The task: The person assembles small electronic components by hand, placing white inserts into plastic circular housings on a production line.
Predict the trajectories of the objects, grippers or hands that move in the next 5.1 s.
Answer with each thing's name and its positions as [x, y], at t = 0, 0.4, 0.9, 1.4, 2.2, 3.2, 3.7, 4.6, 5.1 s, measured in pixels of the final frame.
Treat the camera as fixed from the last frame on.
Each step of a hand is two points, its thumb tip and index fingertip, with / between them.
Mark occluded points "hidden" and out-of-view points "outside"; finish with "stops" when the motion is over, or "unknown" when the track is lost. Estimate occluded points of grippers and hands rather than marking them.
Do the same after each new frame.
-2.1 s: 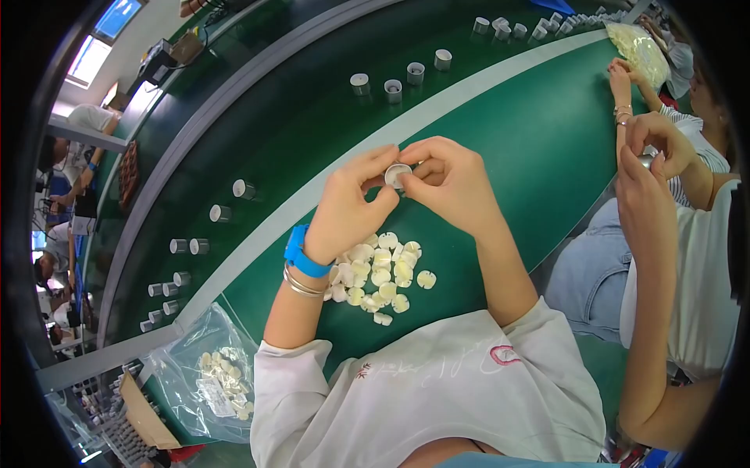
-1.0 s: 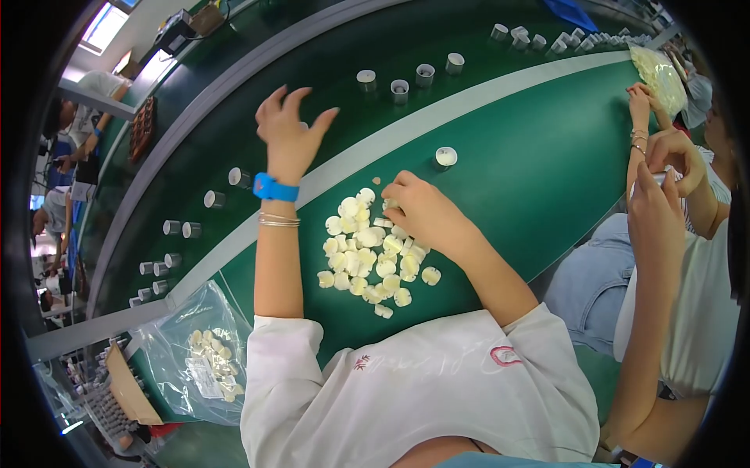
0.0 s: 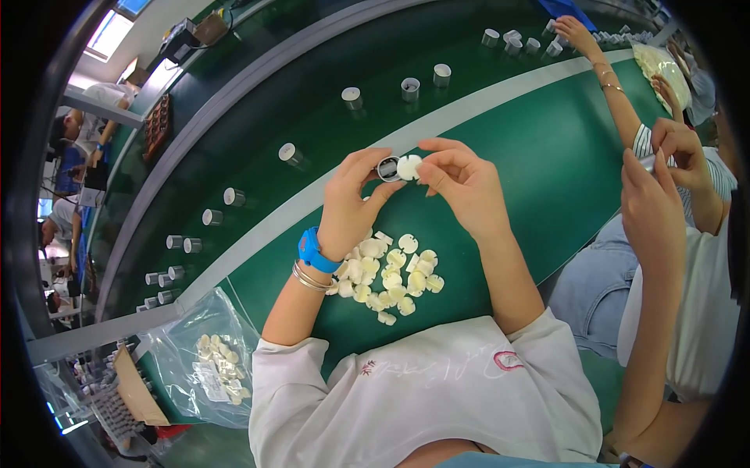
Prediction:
silver cylindrical housing: [389, 168] [400, 171] [405, 164] [408, 172] [419, 168] [425, 176] [426, 178] [433, 183] [291, 170]
white round insert: [409, 167] [401, 171] [404, 167] [409, 166] [417, 166] hidden hidden hidden [286, 165]
left hand: [397, 185]/[391, 153] [401, 187]/[400, 152] [400, 171]/[404, 149] [395, 173]/[397, 155] [411, 169]/[413, 146] [418, 173]/[419, 156] [420, 174]/[421, 160] [423, 192]/[428, 158] [299, 169]/[282, 160]
right hand: [424, 167]/[420, 161] [408, 172]/[414, 163] [413, 168]/[415, 158] [409, 177]/[408, 167] [428, 164]/[425, 154] [430, 171]/[428, 162] [429, 176]/[430, 167] [420, 180]/[435, 173] [427, 188]/[415, 179]

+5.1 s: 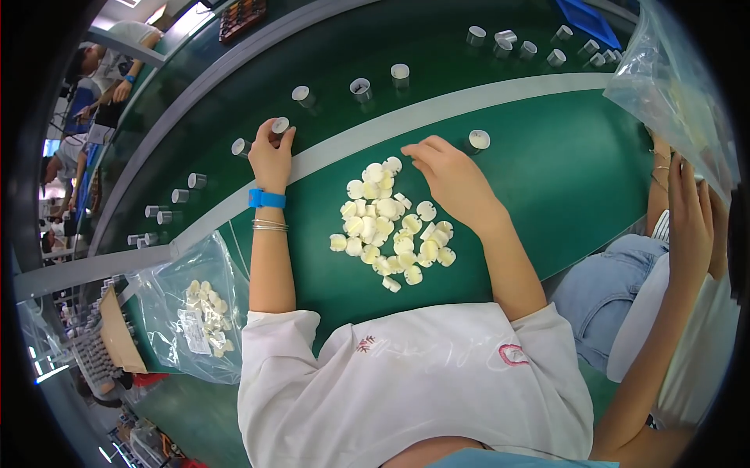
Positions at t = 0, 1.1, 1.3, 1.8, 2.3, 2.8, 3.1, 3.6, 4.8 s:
silver cylindrical housing: [280, 125] [308, 100] stops
silver cylindrical housing: [361, 89] [415, 135] [421, 136] [425, 138] [420, 144] [419, 144] [419, 142] [418, 137] [334, 97]
white round insert: hidden [432, 139] [423, 141] [422, 143] hidden hidden hidden [414, 152] hidden
left hand: [293, 130]/[278, 118] [418, 154]/[416, 122] [422, 153]/[421, 123] [418, 158]/[424, 126] [414, 152]/[418, 134] [413, 153]/[416, 137] [414, 151]/[417, 137] [413, 159]/[416, 134] [309, 98]/[294, 78]
right hand: [421, 169]/[409, 158] [441, 146]/[440, 140] [436, 144]/[435, 141] [432, 142]/[433, 139] [425, 152]/[428, 145] [426, 152]/[429, 146] [426, 153]/[427, 144] [423, 152]/[427, 140] [418, 178]/[417, 172]

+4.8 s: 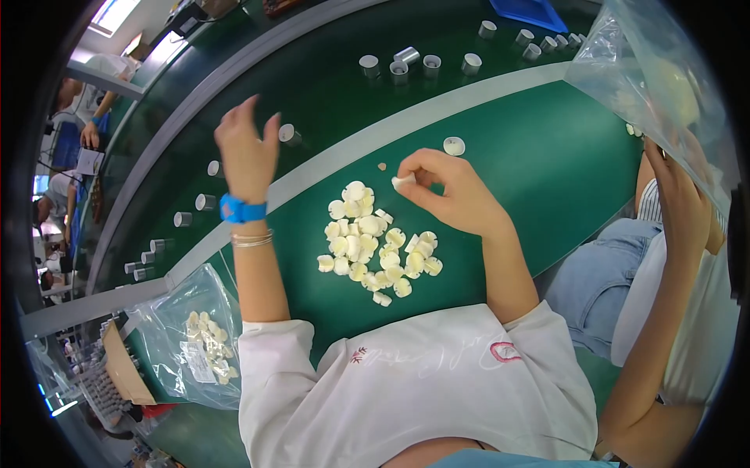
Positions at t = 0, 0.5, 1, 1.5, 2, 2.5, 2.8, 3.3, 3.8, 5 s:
silver cylindrical housing: [407, 56] [408, 48] [410, 40] [370, 69] [333, 77] stops
silver cylindrical housing: [369, 66] hidden hidden hidden [339, 105] [322, 105] [307, 106] stops
silver cylindrical housing: [400, 71] [400, 71] [400, 71] [400, 71] [400, 71] [389, 81] [393, 86] [427, 137] [438, 142] [467, 139]
silver cylindrical housing: [431, 66] [431, 66] [431, 66] [425, 68] [420, 71] [437, 162] [464, 148] [514, 122] stops
white round insert: [403, 180] [455, 142] hidden hidden hidden hidden [444, 139] [447, 138] [429, 143] hidden
left hand: [275, 117]/[256, 99] [408, 51]/[391, 42] [406, 56]/[408, 32] [346, 56]/[371, 62] [345, 110]/[333, 96] [387, 100]/[374, 75] [382, 92]/[384, 75] [420, 157]/[415, 121] [426, 159]/[430, 126] [447, 139]/[450, 124]
right hand: [404, 193]/[402, 186] [454, 145]/[442, 122] [443, 66]/[445, 54] [416, 72]/[418, 50] [416, 83]/[419, 68] [439, 175]/[440, 160] [447, 170]/[439, 147] [454, 144]/[449, 126] [442, 146]/[440, 139] [460, 141]/[462, 133]

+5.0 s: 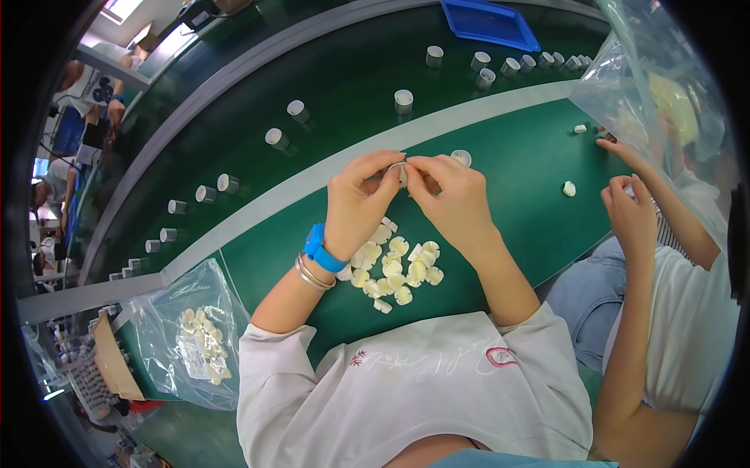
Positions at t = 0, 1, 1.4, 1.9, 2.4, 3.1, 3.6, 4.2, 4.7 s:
silver cylindrical housing: [398, 174] [428, 172] [441, 167] [347, 117] [348, 117] [363, 116] hidden hidden hidden
silver cylindrical housing: [485, 78] [485, 78] [485, 78] [485, 78] [485, 78] hidden hidden [464, 129] [465, 140]
white round insert: hidden [425, 173] [381, 141] [344, 117] hidden hidden hidden hidden hidden
white round insert: hidden hidden hidden [419, 205] [454, 158] [525, 99] [522, 77] [502, 125] [466, 140]
left hand: [396, 171]/[401, 156] [425, 187]/[430, 153] [430, 179]/[441, 149] [353, 125]/[342, 111] [350, 112]/[340, 87] [466, 77]/[449, 64] [452, 58]/[437, 40] [478, 150]/[466, 115] [466, 154]/[466, 118]
right hand: [408, 173]/[411, 165] [436, 169]/[441, 162] [435, 168]/[446, 163] [423, 210]/[422, 197] [463, 157]/[455, 154] [530, 100]/[522, 95] [525, 76]/[519, 73] [517, 124]/[508, 119] [478, 143]/[479, 139]

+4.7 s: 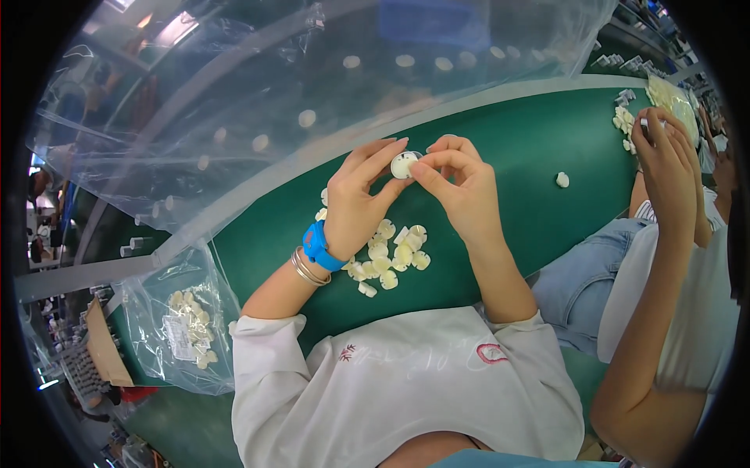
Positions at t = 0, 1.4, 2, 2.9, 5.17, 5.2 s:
silver cylindrical housing: [403, 165] [342, 97] [321, 109] [278, 138] stops
white round insert: [403, 165] [342, 95] hidden hidden hidden hidden
large clear plastic sheet: [281, 88] [281, 88] outside hidden hidden hidden
left hand: [405, 179]/[403, 143] [348, 114]/[339, 90] [341, 129]/[332, 109] unknown
right hand: [414, 169]/[418, 163] [435, 124]/[430, 111] [608, 54]/[590, 38] unknown

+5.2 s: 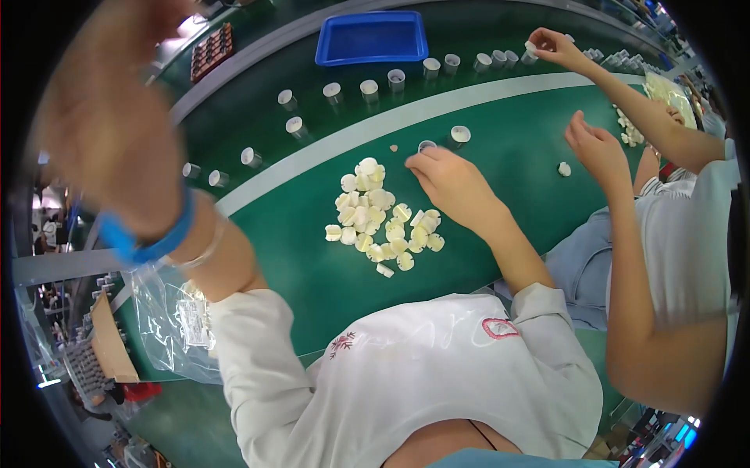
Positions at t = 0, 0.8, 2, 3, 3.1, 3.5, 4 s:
silver cylindrical housing: [396, 80] [396, 80] [409, 117] [348, 74] [340, 70] [335, 90] [309, 110]
silver cylindrical housing: [451, 63] [451, 63] [451, 63] [451, 63] [451, 63] [451, 63] [398, 56]
white round insert: hidden [377, 142] [408, 110] [348, 71] [340, 68] [336, 88] [308, 108]
white round insert: hidden hidden hidden [377, 168] [380, 162] [394, 136] [426, 107]
left hand: outside [390, 95]/[370, 71] [411, 141]/[414, 112] [355, 93]/[350, 73] [349, 84]/[341, 66] [340, 107]/[331, 89] [407, 82]/[397, 67]
right hand: [418, 176]/[411, 170] [387, 161]/[382, 144] [418, 128]/[420, 123] [399, 163]/[382, 149] [392, 174]/[373, 166] [405, 149]/[389, 134] [438, 115]/[434, 104]

